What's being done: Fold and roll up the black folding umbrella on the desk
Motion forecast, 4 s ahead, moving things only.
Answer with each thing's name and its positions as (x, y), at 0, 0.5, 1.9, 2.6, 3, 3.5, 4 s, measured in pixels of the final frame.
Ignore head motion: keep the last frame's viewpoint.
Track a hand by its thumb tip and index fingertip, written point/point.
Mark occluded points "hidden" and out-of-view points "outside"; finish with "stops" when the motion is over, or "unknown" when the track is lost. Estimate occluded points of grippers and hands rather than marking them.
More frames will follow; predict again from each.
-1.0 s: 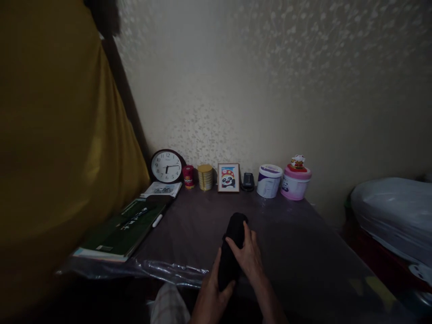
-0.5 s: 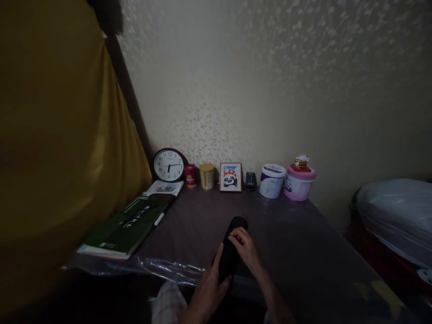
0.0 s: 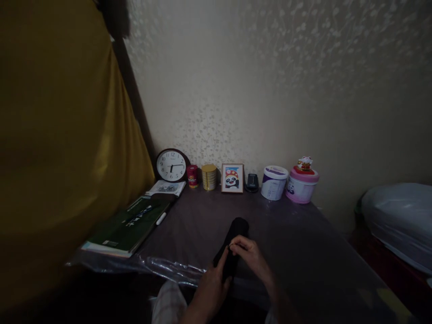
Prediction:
black folding umbrella: (232, 248) (233, 248) (230, 250) (231, 250) (229, 248) (217, 243) (219, 242)
left hand: (227, 279)/(226, 248) (225, 281)/(227, 251) (218, 292)/(226, 257) (215, 282)/(218, 253) (213, 283)/(211, 248) (196, 263)/(189, 242) (196, 272)/(193, 243)
right hand: (232, 246)/(231, 249) (226, 244)/(225, 245) (234, 246)/(223, 237) (258, 247)/(254, 250) (264, 250)/(261, 250) stops

